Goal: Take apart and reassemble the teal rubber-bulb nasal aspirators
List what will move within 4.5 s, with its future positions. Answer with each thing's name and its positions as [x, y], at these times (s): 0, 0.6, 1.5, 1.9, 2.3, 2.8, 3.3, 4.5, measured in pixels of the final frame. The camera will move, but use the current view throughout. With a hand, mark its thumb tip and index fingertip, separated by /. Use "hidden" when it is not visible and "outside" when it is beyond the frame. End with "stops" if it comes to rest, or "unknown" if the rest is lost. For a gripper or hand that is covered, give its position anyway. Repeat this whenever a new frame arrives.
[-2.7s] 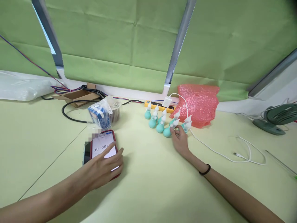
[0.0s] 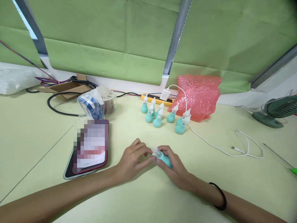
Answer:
teal rubber aspirator bulb: [166, 161] [165, 161] [169, 153] [167, 153] [165, 165] [166, 192] [170, 160] [189, 140]
clear plastic aspirator chamber: [157, 152] [158, 153] [168, 141] [160, 146] [154, 160] [150, 184] [145, 147] hidden
left hand: [154, 158]/[153, 157] [155, 156]/[157, 164] [151, 156]/[151, 161] [146, 155]/[143, 163] [154, 166]/[152, 157] [162, 189]/[155, 204] [149, 151]/[146, 148] [130, 139]/[140, 137]
right hand: [158, 159]/[157, 154] [158, 162]/[158, 154] [168, 144]/[166, 143] [161, 153]/[158, 145] [156, 166]/[155, 162] [155, 202]/[157, 196] [165, 164]/[163, 156] [177, 147]/[176, 146]

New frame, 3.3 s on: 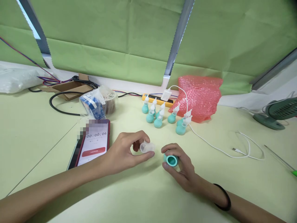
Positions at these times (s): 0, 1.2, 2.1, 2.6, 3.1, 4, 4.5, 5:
teal rubber aspirator bulb: [171, 160] [191, 141] [165, 152] stops
teal rubber aspirator bulb: [181, 130] [181, 130] [181, 130] [188, 135] [204, 177] [189, 162] [184, 160] [183, 168]
clear plastic aspirator chamber: [147, 147] hidden [143, 140] stops
white aspirator nozzle tip: [188, 120] [188, 120] [188, 120] [197, 121] [183, 144] [163, 142] [154, 141] [154, 141]
clear plastic aspirator chamber: [185, 124] [185, 124] [185, 124] [194, 126] [190, 132] [179, 149] [180, 141] [184, 146]
left hand: [151, 151]/[148, 148] [132, 139]/[141, 137] [137, 143]/[142, 136] unknown
right hand: [166, 164]/[165, 156] [179, 148]/[178, 147] [181, 130]/[191, 117] [186, 131]/[183, 126] [198, 164]/[190, 170] [180, 161]/[185, 147] [183, 153]/[180, 139] [185, 160]/[182, 146]

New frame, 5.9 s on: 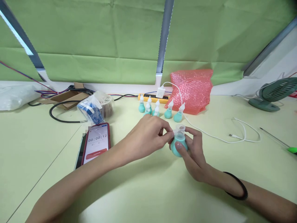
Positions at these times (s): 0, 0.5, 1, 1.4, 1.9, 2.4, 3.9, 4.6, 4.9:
teal rubber aspirator bulb: [179, 147] [181, 152] [181, 144] [177, 143] [178, 155] [172, 129] [165, 132] stops
teal rubber aspirator bulb: [178, 117] [178, 117] [178, 117] [178, 117] [178, 117] [178, 117] [184, 134] [189, 133] [184, 134]
clear plastic aspirator chamber: [179, 132] [173, 131] [172, 128] [167, 129] hidden hidden hidden hidden hidden
white aspirator nozzle tip: [182, 107] [182, 107] [182, 107] [182, 107] [182, 107] [182, 107] [167, 123] hidden hidden
clear plastic aspirator chamber: [181, 111] [181, 111] [181, 111] [181, 111] [181, 111] [181, 111] [174, 127] [179, 121] [173, 124]
left hand: [172, 134]/[172, 144] [168, 135]/[168, 137] [155, 128]/[155, 132] [148, 129]/[149, 134] [180, 138]/[162, 153] [149, 124]/[144, 126] [173, 116]/[157, 126] [158, 128]/[153, 127] [155, 133]/[157, 130]
right hand: [178, 144]/[181, 132] [178, 138]/[174, 135] [177, 133]/[174, 129] [169, 137]/[168, 138] [165, 156]/[170, 157] [170, 130]/[165, 124] [178, 136]/[178, 136] [180, 134]/[184, 133] [176, 136]/[179, 135]

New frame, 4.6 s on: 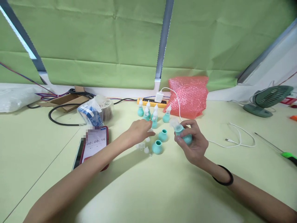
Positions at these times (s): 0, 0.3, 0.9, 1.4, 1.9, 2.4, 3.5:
teal rubber aspirator bulb: [185, 136] [181, 138] [176, 148] [181, 152] [168, 147] stops
clear plastic aspirator chamber: [175, 125] [170, 128] [164, 132] [158, 137] [132, 140] [117, 142] [117, 144]
left hand: [156, 132]/[151, 131] [153, 136]/[155, 133] [173, 133]/[157, 148] [167, 126]/[150, 138] [147, 133]/[147, 130] [130, 144]/[130, 134] [127, 138]/[126, 135]
right hand: [177, 138]/[180, 137] [173, 139]/[175, 138] [164, 151]/[168, 148] [176, 165]/[171, 153] [173, 147]/[168, 144] [169, 127]/[167, 115] [164, 126]/[165, 115]

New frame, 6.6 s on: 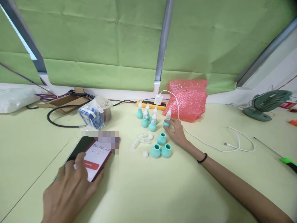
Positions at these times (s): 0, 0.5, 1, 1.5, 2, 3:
red-cased smartphone: [95, 161] [111, 151] stops
black smartphone in pale case: [77, 155] [82, 156] stops
teal rubber aspirator bulb: [167, 123] [167, 124] [177, 172] [168, 170] [166, 172] [186, 174]
white aspirator nozzle tip: [169, 113] [171, 112] [158, 163] [149, 160] [148, 154] [146, 144]
clear plastic aspirator chamber: [168, 117] [169, 117] [167, 168] [157, 170] [155, 162] [152, 166]
left hand: [98, 165]/[84, 153] [125, 160]/[110, 139] [170, 190]/[159, 184] [147, 153]/[147, 174] [149, 149]/[150, 142] [153, 156]/[149, 177]
right hand: [165, 127]/[164, 121] [166, 126]/[165, 121] [174, 183]/[170, 186] [167, 182]/[165, 186] [164, 178]/[162, 179] [179, 186]/[179, 166]

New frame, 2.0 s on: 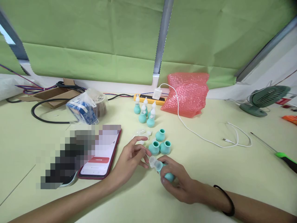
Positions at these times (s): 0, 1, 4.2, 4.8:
teal rubber aspirator bulb: [167, 174] [195, 182] [171, 139] [171, 139]
white aspirator nozzle tip: [148, 156] [145, 143] stops
clear plastic aspirator chamber: [155, 164] [153, 170] [163, 193] [162, 192]
left hand: [149, 148]/[149, 140] [154, 157]/[149, 183] unknown
right hand: [165, 181]/[163, 182] [186, 195]/[187, 172] outside [193, 221]/[191, 222]

